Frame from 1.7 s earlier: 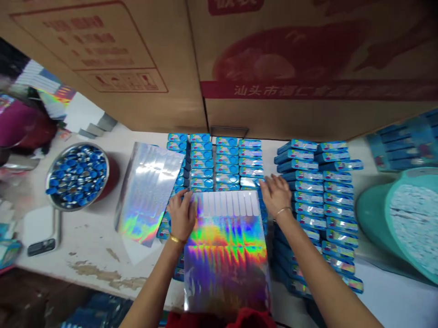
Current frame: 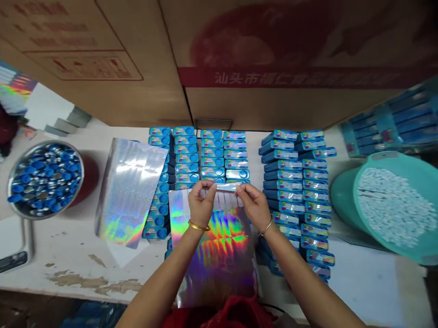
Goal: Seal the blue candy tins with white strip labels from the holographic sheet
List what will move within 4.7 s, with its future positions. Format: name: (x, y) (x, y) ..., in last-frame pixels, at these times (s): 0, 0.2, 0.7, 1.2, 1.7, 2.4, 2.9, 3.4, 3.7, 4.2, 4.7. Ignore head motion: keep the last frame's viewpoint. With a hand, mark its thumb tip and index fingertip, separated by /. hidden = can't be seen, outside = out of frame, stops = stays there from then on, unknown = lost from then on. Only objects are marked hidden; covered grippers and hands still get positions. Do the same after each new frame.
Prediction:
holographic label sheet: (214, 246) (214, 246) (214, 246) (218, 242) (215, 245) (199, 248) (198, 235) (198, 235) (198, 235) (203, 245) (206, 249)
white strip label: (227, 187) (242, 174) (243, 172) hidden hidden hidden hidden hidden hidden hidden hidden
white strip label: hidden hidden hidden hidden hidden (164, 223) (240, 189) (245, 182) (244, 182) hidden hidden
left hand: (216, 184)/(213, 187) (232, 173)/(232, 176) (236, 169)/(226, 162) (198, 186)/(197, 181) (176, 202)/(179, 198) (152, 223)/(146, 225) (228, 188)/(227, 190) (238, 181)/(232, 174) (239, 181)/(226, 167) (164, 197)/(163, 194) (155, 208)/(162, 202)
right hand: (237, 187)/(236, 197) (254, 175)/(253, 183) (254, 174)/(250, 171) (240, 182)/(240, 172) (182, 196)/(183, 201) (182, 201)/(174, 198) (249, 189)/(249, 197) (256, 182)/(252, 183) (253, 188)/(246, 187) (195, 195)/(194, 186) (165, 199)/(166, 202)

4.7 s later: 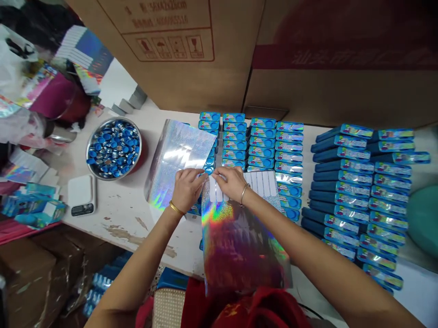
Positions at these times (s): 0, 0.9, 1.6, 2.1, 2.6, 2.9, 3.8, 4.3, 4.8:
holographic label sheet: (245, 230) (242, 216) (242, 216) (242, 216) (248, 222) (237, 225) hidden outside (217, 315)
white strip label: hidden (237, 198) (301, 184) (297, 184) hidden hidden hidden hidden hidden
left hand: (204, 181)/(210, 177) (230, 196)/(221, 198) (290, 181)/(287, 183) (290, 180)/(276, 166) (233, 198)/(223, 189) (211, 208)/(200, 204) unknown
right hand: (214, 175)/(213, 179) (251, 197)/(244, 202) (318, 187)/(315, 196) (311, 193)/(299, 187) (276, 214)/(284, 193) (254, 219)/(265, 197) unknown

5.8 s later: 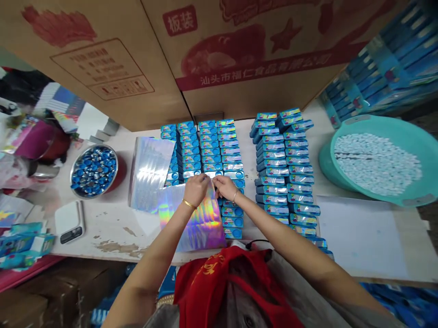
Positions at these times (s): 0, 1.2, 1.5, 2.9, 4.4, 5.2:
holographic label sheet: (192, 217) (190, 207) (190, 207) (195, 214) (191, 210) (194, 217)
white strip label: (211, 181) (242, 180) (241, 172) hidden hidden hidden
white strip label: hidden hidden hidden (209, 182) (240, 181) hidden
left hand: (208, 183)/(211, 180) (236, 175)/(232, 178) (235, 172)/(234, 173) (206, 185)/(210, 183) (235, 181)/(224, 174) (201, 190)/(203, 185)
right hand: (211, 180)/(213, 185) (250, 175)/(250, 181) (250, 171)/(250, 176) (212, 176)/(212, 180) (249, 186)/(246, 186) (211, 193)/(207, 185)

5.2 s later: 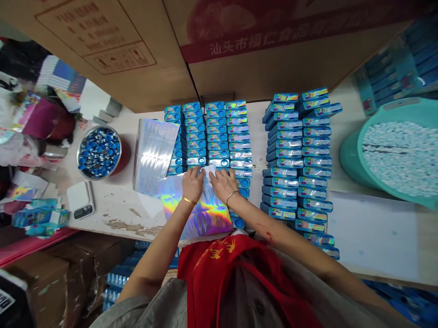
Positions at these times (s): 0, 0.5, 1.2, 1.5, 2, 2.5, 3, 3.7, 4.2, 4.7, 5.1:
white strip label: hidden (223, 188) (246, 181) (244, 182) hidden hidden hidden hidden hidden hidden hidden
white strip label: hidden hidden hidden hidden hidden (200, 196) (243, 196) (242, 191) hidden hidden hidden
left hand: (204, 177)/(206, 172) (215, 185)/(209, 187) (237, 181)/(236, 179) (237, 181)/(229, 170) (193, 173)/(198, 169) (198, 197)/(197, 199) (235, 193)/(232, 196) (237, 191)/(226, 180) (183, 175)/(186, 170) (195, 200)/(195, 201) (226, 209)/(221, 211)
right hand: (213, 181)/(210, 173) (236, 181)/(227, 184) (255, 180)/(255, 182) (254, 189)/(251, 189) (208, 180)/(201, 174) (208, 181)/(203, 176) (252, 196)/(251, 201) (252, 196)/(246, 191) (204, 187)/(199, 176) (201, 185)/(197, 176) (241, 211)/(240, 215)

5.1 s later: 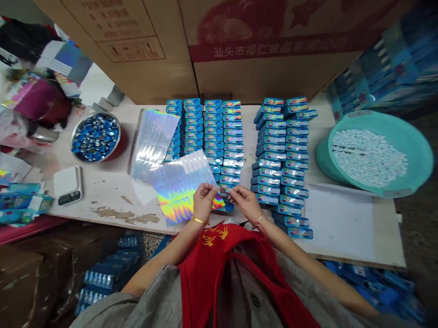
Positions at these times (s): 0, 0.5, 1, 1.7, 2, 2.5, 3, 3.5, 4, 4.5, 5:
holographic label sheet: (183, 187) (183, 187) (183, 187) (183, 188) (181, 188) (182, 185) (182, 185) (182, 185) (184, 189) (183, 188) (175, 182)
white strip label: (224, 190) (234, 187) (231, 187) hidden hidden hidden hidden hidden hidden hidden hidden
left hand: (218, 187)/(213, 190) (227, 186)/(226, 187) (225, 186)/(220, 179) (175, 164)/(178, 162) (181, 182)/(180, 183) (227, 197)/(223, 200) (227, 196)/(227, 198) (227, 196)/(225, 188) (169, 166)/(174, 160) (175, 178)/(177, 178) (208, 208)/(202, 209)
right hand: (231, 188)/(230, 195) (244, 187)/(242, 191) (237, 192)/(234, 191) (195, 180)/(192, 171) (193, 180)/(190, 172) (238, 200)/(238, 207) (242, 197)/(239, 201) (239, 204)/(232, 199) (192, 178)/(190, 170) (187, 175)/(186, 169) (221, 208)/(221, 211)

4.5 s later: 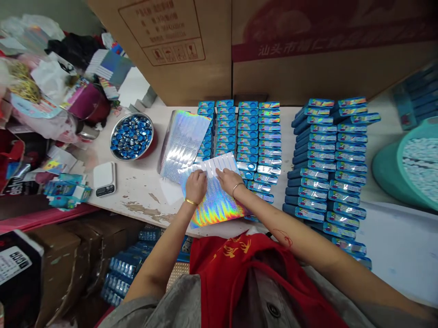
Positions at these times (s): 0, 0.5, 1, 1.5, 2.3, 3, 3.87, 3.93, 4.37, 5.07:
holographic label sheet: (214, 190) (204, 182) stops
white strip label: hidden (252, 218) (268, 218) (267, 215) hidden hidden hidden hidden hidden hidden
left hand: (207, 179)/(208, 179) (249, 216)/(239, 215) (260, 215)/(258, 219) (258, 214)/(257, 209) (249, 220)/(258, 210) (259, 217)/(267, 189) (260, 154)/(269, 137) (259, 148)/(268, 130) (267, 145)/(276, 133) (273, 129)/(258, 120)
right hand: (218, 176)/(216, 170) (265, 217)/(260, 220) (277, 220)/(277, 225) (273, 216)/(270, 216) (266, 227)/(264, 211) (253, 168)/(255, 153) (267, 118)/(269, 104) (262, 112)/(263, 99) (265, 112)/(264, 102) (262, 115)/(262, 104)

